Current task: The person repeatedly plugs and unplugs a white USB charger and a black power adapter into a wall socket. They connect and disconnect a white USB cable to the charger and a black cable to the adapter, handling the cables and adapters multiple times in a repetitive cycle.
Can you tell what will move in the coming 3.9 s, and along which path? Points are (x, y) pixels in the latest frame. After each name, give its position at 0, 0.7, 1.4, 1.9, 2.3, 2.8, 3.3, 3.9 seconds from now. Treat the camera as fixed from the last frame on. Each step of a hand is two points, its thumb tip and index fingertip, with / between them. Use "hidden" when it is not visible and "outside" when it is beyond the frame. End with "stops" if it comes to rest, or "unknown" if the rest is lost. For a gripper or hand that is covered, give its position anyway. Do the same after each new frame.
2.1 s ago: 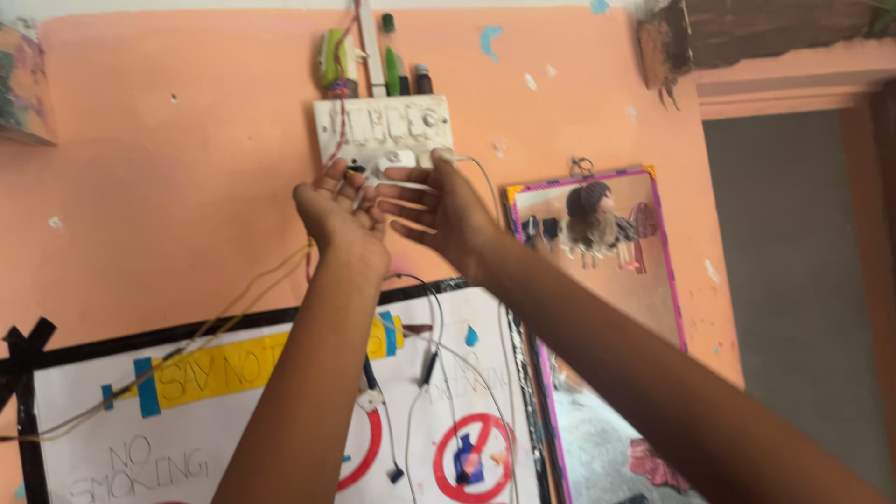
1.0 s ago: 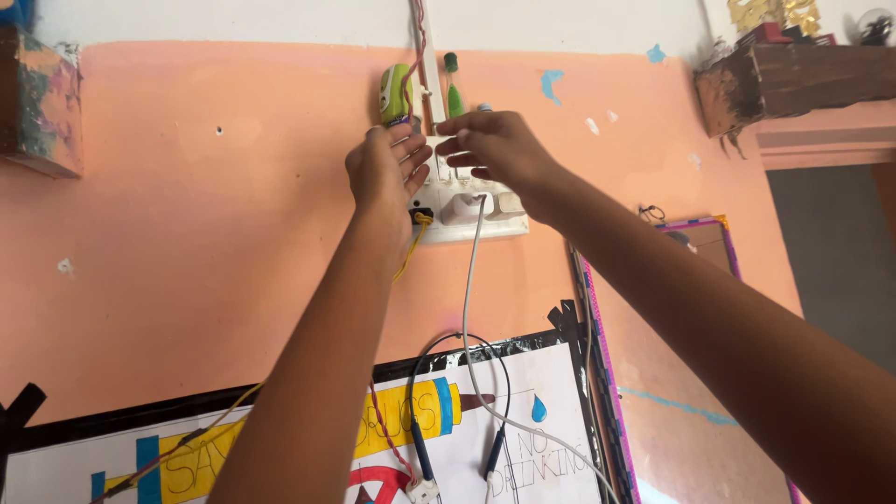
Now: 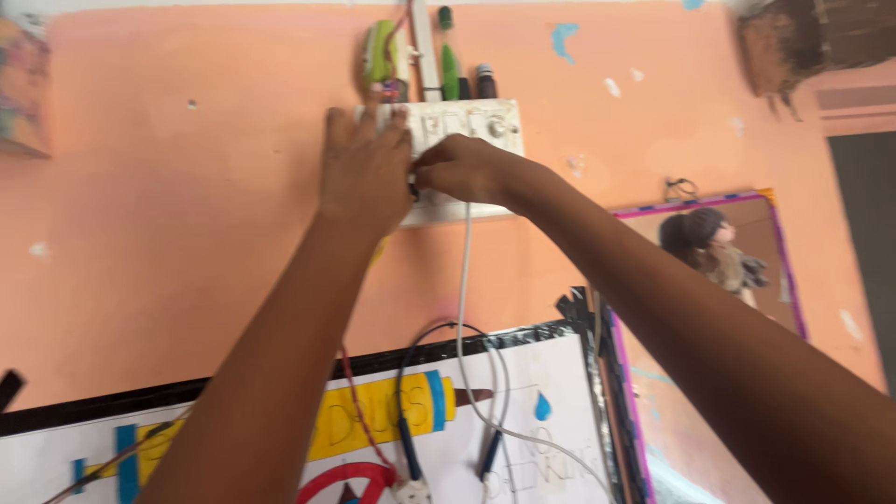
white USB cable: (469, 392) (469, 392) (469, 392) (469, 392) (469, 392) (507, 453) (546, 487) (538, 490)
black neckband earphones: (448, 325) (448, 325) (448, 325) (448, 325) (448, 325) (448, 325) (442, 348) (451, 375)
left hand: (404, 179)/(402, 141) (408, 179)/(411, 121) (414, 161)/(422, 140) (478, 264)/(467, 228) (489, 385)/(475, 339) (502, 492)/(483, 471) (499, 471)/(496, 465) (497, 466)/(509, 474)
right hand: (419, 181)/(416, 179) (430, 186)/(427, 189) (431, 159)/(431, 167) (471, 222)/(474, 240) (481, 338)/(488, 281) (503, 433)/(490, 433) (509, 500)/outside (507, 477)/(492, 493)

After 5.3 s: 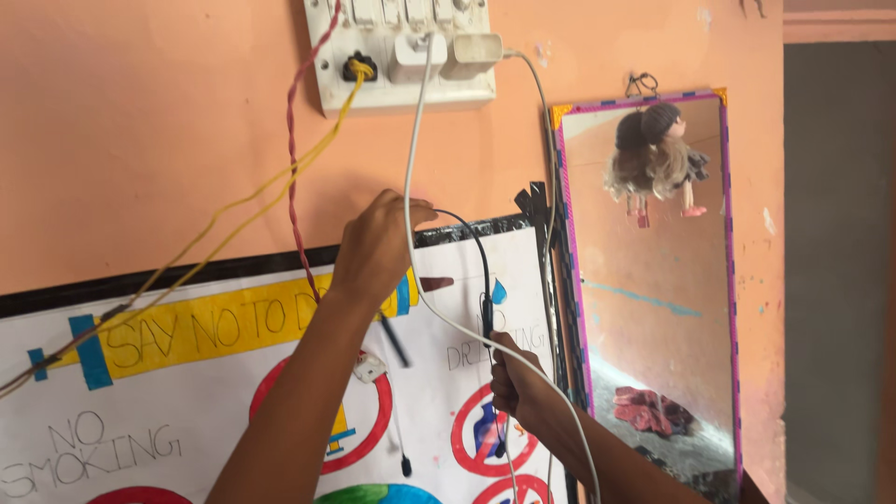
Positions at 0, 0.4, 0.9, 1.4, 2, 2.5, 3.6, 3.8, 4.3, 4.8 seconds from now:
white USB charger: (419, 52) (419, 52) (419, 52) (419, 52) (419, 52) (419, 52) (419, 52) (417, 33) (422, 22) (422, 6)
white USB cable: (476, 336) (467, 356) (487, 337) (481, 344) (501, 338) (487, 353) (400, 209) stops
black neckband earphones: (445, 213) (442, 204) (467, 214) (428, 195) (439, 204) (431, 202) stops
left hand: (412, 225)/(430, 219) (408, 211)/(429, 205) (436, 221)/(456, 217) (398, 204)/(415, 191) (412, 225)/(419, 204) (325, 138)/(416, 138) (392, 95)/(397, 52) (351, 95)/(369, 73) (372, 48)/(381, 30) (368, 26)/(382, 14)
right hand: (494, 335)/(512, 362) (483, 328)/(491, 363) (498, 334)/(489, 344) (472, 344)/(473, 369) (452, 336)/(440, 376) (430, 361)/(413, 369) (463, 74)/(459, 44) (445, 87)/(428, 26) (422, 65)/(423, 21) (426, 51)/(422, 5)

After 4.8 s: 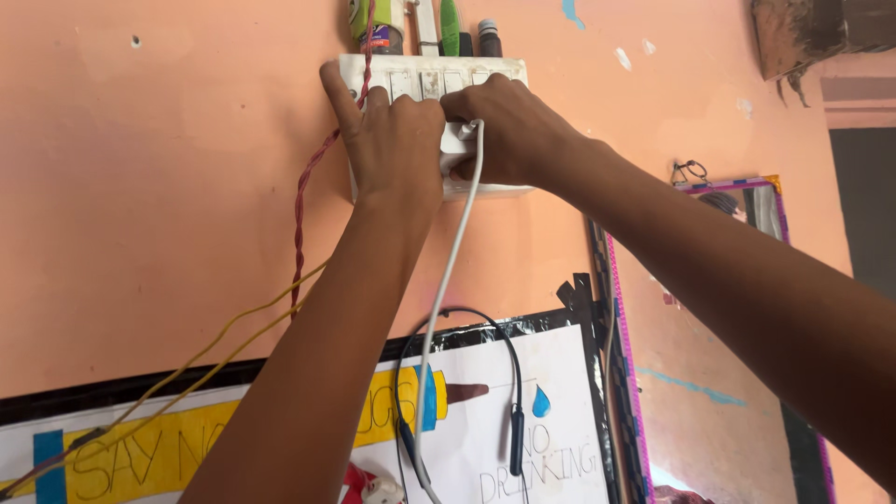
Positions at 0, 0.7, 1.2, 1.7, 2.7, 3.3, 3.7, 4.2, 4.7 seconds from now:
white USB charger: (459, 139) (504, 171) hidden hidden outside outside outside stops
white USB cable: (431, 329) (484, 435) outside outside outside outside outside stops
thin beige charging cable: (612, 336) (612, 336) (612, 336) (612, 336) (612, 336) (612, 336) (612, 336) (612, 336) outside
left hand: (406, 151)/(420, 141) (439, 192)/(425, 175) outside outside outside outside outside outside outside
right hand: (460, 172)/(457, 134) (499, 208)/(510, 159) unknown

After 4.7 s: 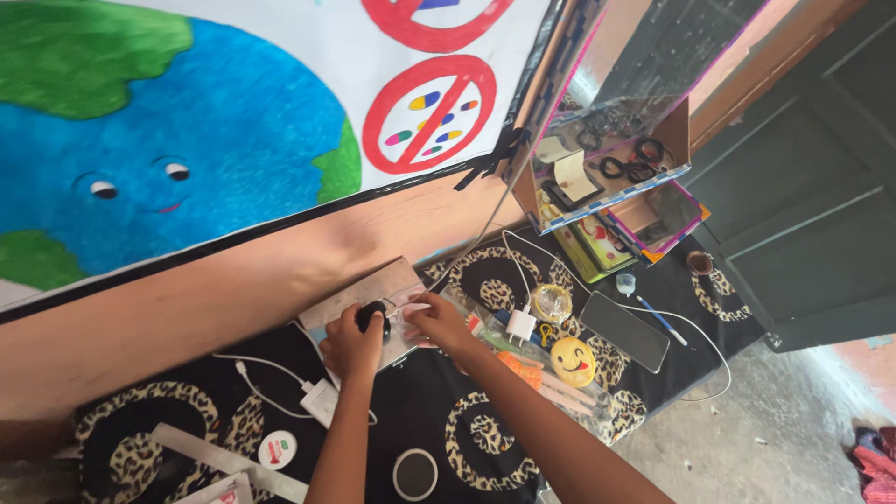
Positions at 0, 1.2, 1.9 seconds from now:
thin beige charging cable: (501, 204) (630, 163) (562, 179)
left hand: (381, 318)/(358, 307) (377, 290)/(383, 290) (365, 309)/(355, 313)
right hand: (408, 314)/(409, 304) (418, 267)/(404, 278) (411, 295)/(397, 305)

